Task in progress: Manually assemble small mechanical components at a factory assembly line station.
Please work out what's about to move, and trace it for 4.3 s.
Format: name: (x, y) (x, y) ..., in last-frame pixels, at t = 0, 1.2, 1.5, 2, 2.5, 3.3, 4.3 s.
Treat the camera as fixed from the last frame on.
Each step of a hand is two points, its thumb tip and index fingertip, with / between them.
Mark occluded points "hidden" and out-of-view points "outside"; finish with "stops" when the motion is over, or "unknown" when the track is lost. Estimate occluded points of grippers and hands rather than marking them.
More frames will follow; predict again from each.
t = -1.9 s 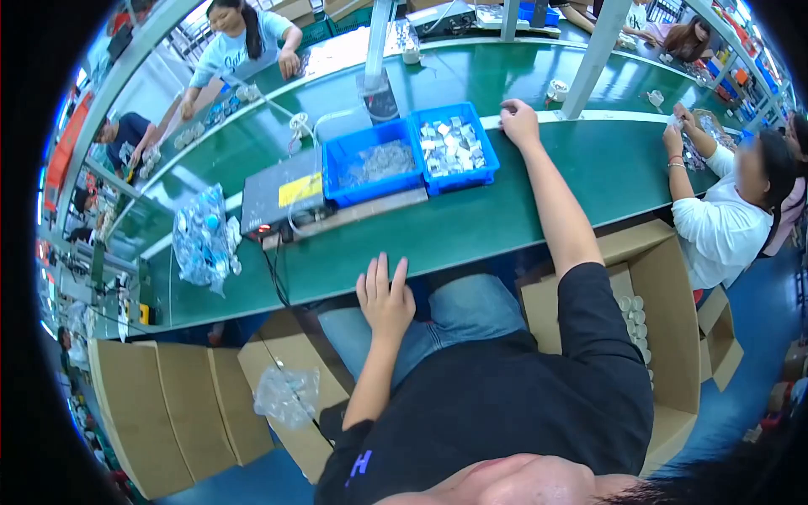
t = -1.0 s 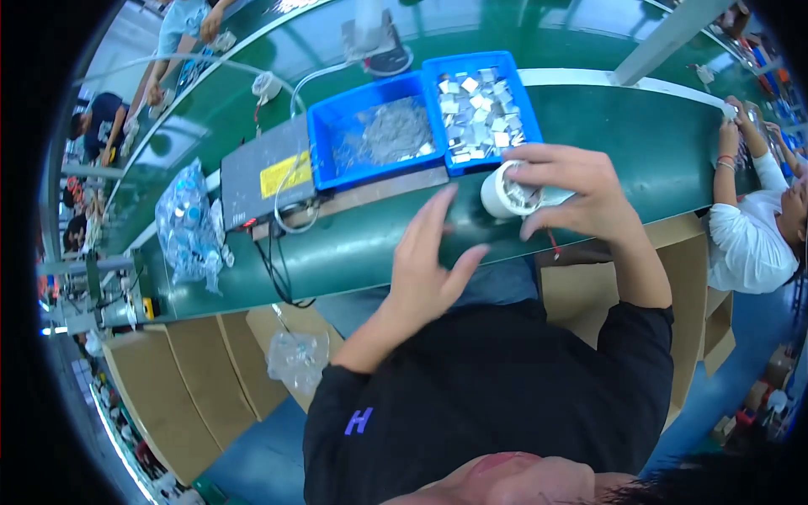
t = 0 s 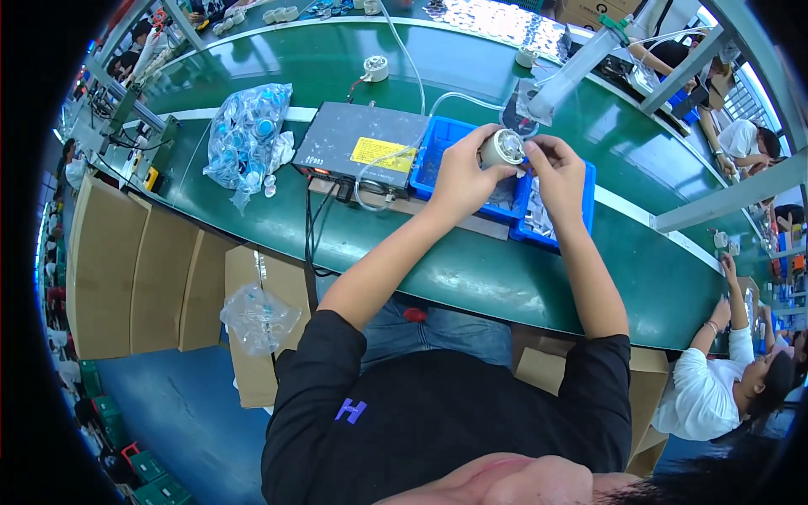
white round motor housing with wires: (502, 150) (498, 133) (493, 130) (504, 174) (520, 197) (520, 187) (514, 147)
left hand: (506, 178)/(504, 137) (503, 164)/(495, 114) (500, 160)/(488, 110) (506, 196)/(499, 148) (510, 217)/(526, 175) (511, 214)/(517, 165) (515, 173)/(503, 126)
right hand: (525, 157)/(525, 149) (529, 170)/(527, 129) (529, 171)/(520, 127) (559, 206)/(557, 196) (559, 193)/(557, 184) (541, 202)/(541, 179) (532, 166)/(530, 157)

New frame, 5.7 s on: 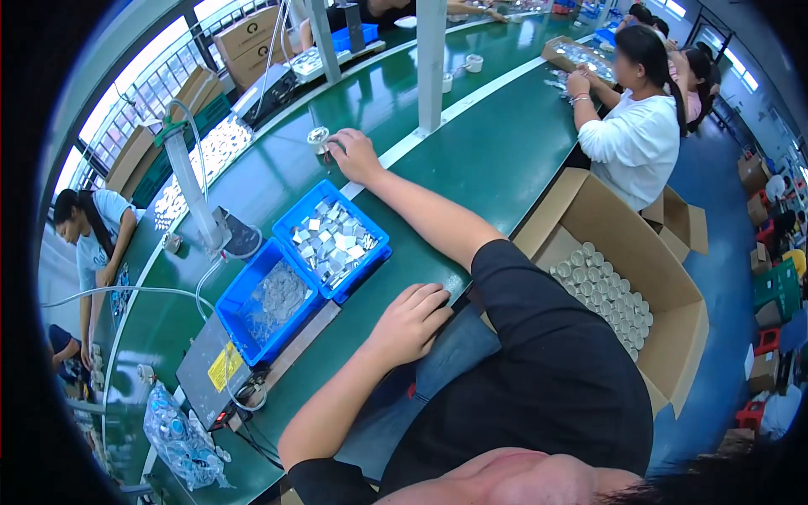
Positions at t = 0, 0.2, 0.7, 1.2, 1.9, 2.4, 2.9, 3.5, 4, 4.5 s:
white round motor housing with wires: (318, 139) (301, 154) stops
white round motor housing with wires: (446, 82) (446, 82) (446, 82) (446, 82) (446, 82) (446, 82) (446, 82) (359, 163) (283, 259) (280, 288)
left hand: (439, 324)/(448, 309) (436, 323)/(444, 307) (440, 318)/(448, 302) (443, 317)/(446, 306) (441, 317)/(446, 304) (443, 317)/(449, 301) (452, 339)/(455, 337) (346, 309)/(346, 303) (298, 276)/(267, 266) (309, 290)/(284, 289)
right hand: (328, 146)/(329, 140) (317, 178)/(310, 176) (323, 187)/(318, 186) (326, 184)/(319, 185) (325, 183)/(319, 186) (327, 182)/(319, 186) (322, 178)/(321, 178) (385, 104)/(389, 99) (302, 246)/(272, 244) (304, 275)/(277, 268)

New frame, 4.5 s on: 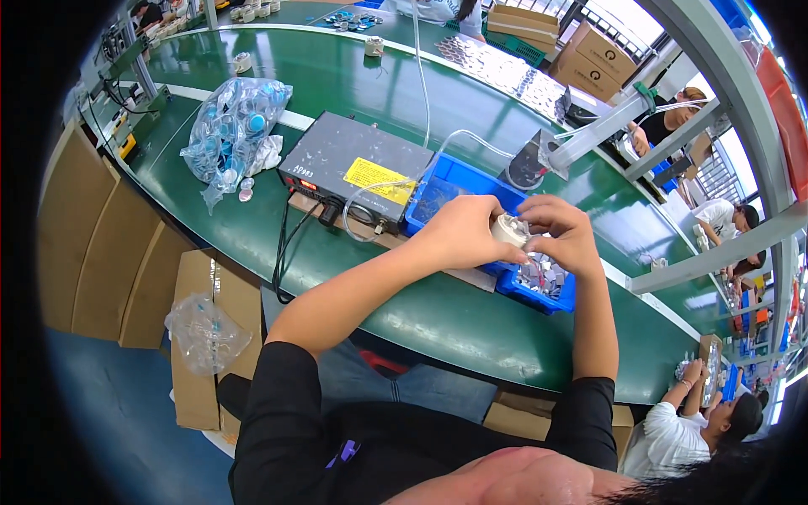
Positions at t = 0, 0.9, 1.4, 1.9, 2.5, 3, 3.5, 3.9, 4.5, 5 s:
white round motor housing with wires: (510, 232) (525, 185) (520, 180) (515, 180) (545, 259) (538, 258) (532, 253) (528, 242) (530, 234) (515, 212)
left hand: (512, 260)/(495, 230) (522, 213)/(518, 168) (510, 205)/(509, 160) (508, 206)/(504, 157) (516, 282)/(535, 241) (513, 276)/(538, 235) (519, 271)/(538, 231) (521, 264)/(536, 223) (517, 254)/(532, 208) (507, 234)/(513, 191)
right hand: (525, 251)/(525, 223) (541, 209)/(548, 198) (531, 216)/(539, 185) (527, 220)/(535, 186) (541, 259)/(539, 248) (544, 252)/(544, 242) (542, 245)/(547, 242) (541, 236)/(545, 229) (538, 231)/(536, 201) (528, 210)/(525, 199)

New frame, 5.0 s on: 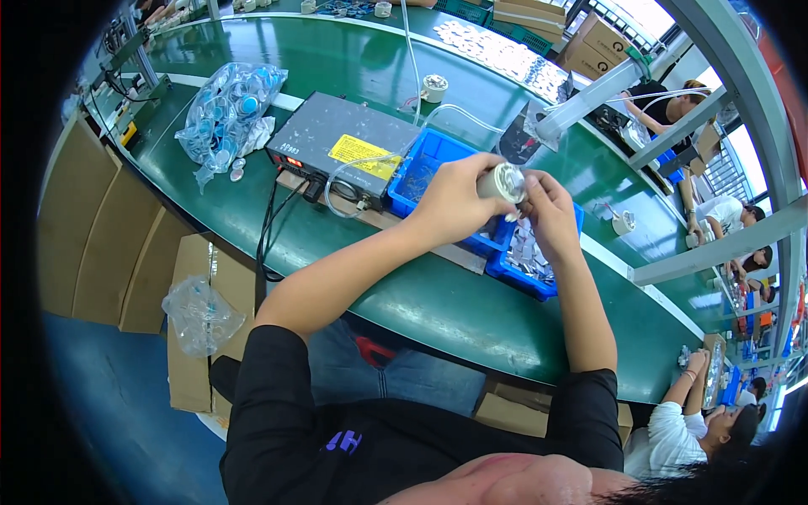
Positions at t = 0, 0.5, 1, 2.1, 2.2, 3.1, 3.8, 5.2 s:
white round motor housing with wires: (502, 184) (512, 160) (599, 158) (605, 188) stops
white round motor housing with wires: (624, 222) (624, 222) hidden (600, 188) (571, 215) (520, 157) (509, 191) (536, 223)
left hand: (500, 212)/(506, 168) (511, 189)/(507, 142) (504, 233)/(516, 198) (505, 247)/(523, 229) (507, 240)/(521, 204) (509, 189)/(507, 139) (498, 217)/(507, 164) (482, 243)/(509, 202)
right hand: (523, 189)/(521, 178) (533, 178)/(527, 177) (605, 174)/(601, 171) (582, 210)/(589, 179) (560, 241)/(558, 205) (537, 194)/(541, 167) (543, 233)/(545, 224) (528, 241)/(513, 194)

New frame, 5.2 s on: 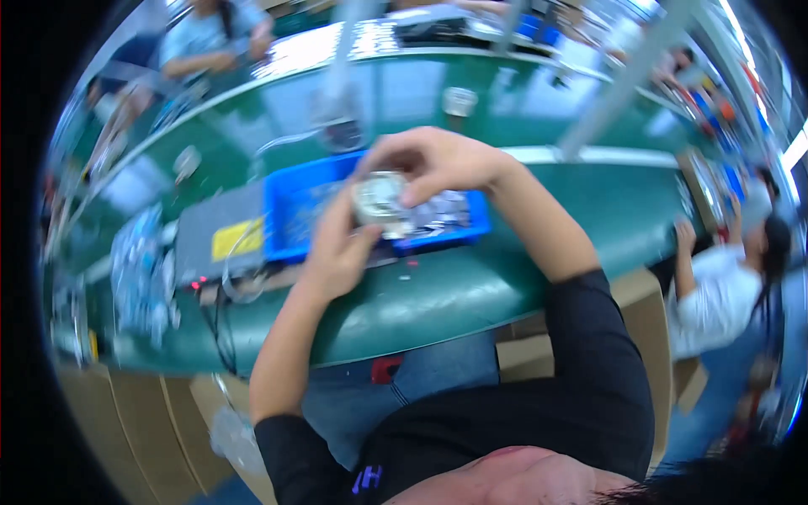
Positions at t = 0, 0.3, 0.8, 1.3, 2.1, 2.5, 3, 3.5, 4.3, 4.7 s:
white round motor housing with wires: (380, 199) (355, 186) (374, 207) (318, 169) (296, 191) (467, 102) (452, 99) (423, 106) stops
bunch of small blue-filmed metal discs: hidden hidden hidden hidden hidden hidden hidden (146, 267) (181, 338) (330, 349)
left hand: (376, 235)/(376, 182) (361, 217)/(346, 164) (379, 230)/(373, 173) (361, 184)/(338, 139) (305, 229)/(287, 201) (168, 305)/(161, 299) (154, 259)/(135, 249) (155, 259)/(150, 257) (162, 331)/(166, 322) (303, 317)/(327, 303)
right hand: (400, 213)/(364, 178) (371, 185)/(359, 162) (382, 192)/(378, 180) (380, 162)/(377, 155) (472, 104)/(468, 101) (516, 107)/(517, 109) (508, 118)/(507, 115) (510, 117)/(508, 114) (553, 97)/(554, 93) (353, 333)/(323, 323)

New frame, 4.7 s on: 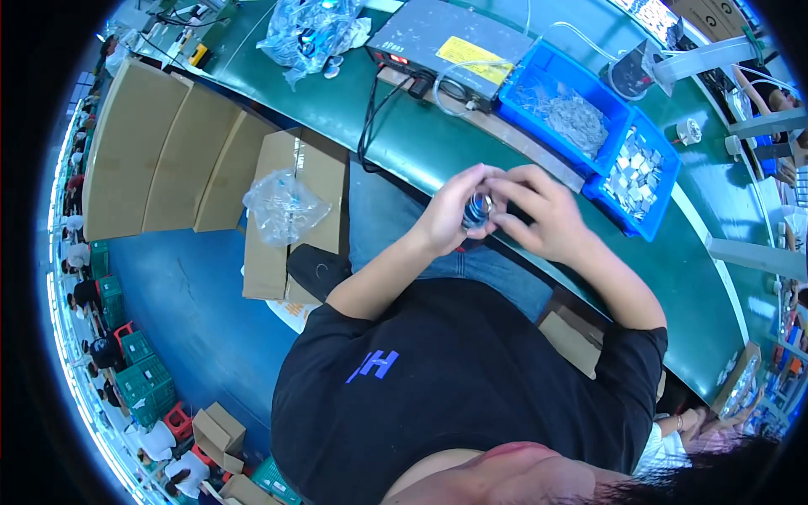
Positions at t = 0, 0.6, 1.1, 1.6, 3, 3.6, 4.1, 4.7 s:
bunch of small blue-filmed metal discs: (476, 210) (509, 195) (471, 197) (475, 199) (468, 189) (456, 188) (386, 210) (425, 183)
small round metal disc: hidden hidden (510, 187) (513, 189) (506, 180) (508, 181) (345, 87) (334, 63)
left hand: (477, 167)/(505, 174) (503, 190)/(512, 192) (494, 200)/(501, 198) (494, 197)/(497, 196) (495, 189)/(497, 190) (475, 186)/(477, 187) (378, 193)/(382, 191) (413, 159)/(413, 160)
right hand: (506, 214)/(497, 187) (516, 198)/(514, 190) (512, 193)/(509, 185) (512, 194)/(510, 186) (504, 202)/(502, 176) (504, 203)/(503, 175) (358, 103)/(349, 81) (434, 204)/(425, 184)

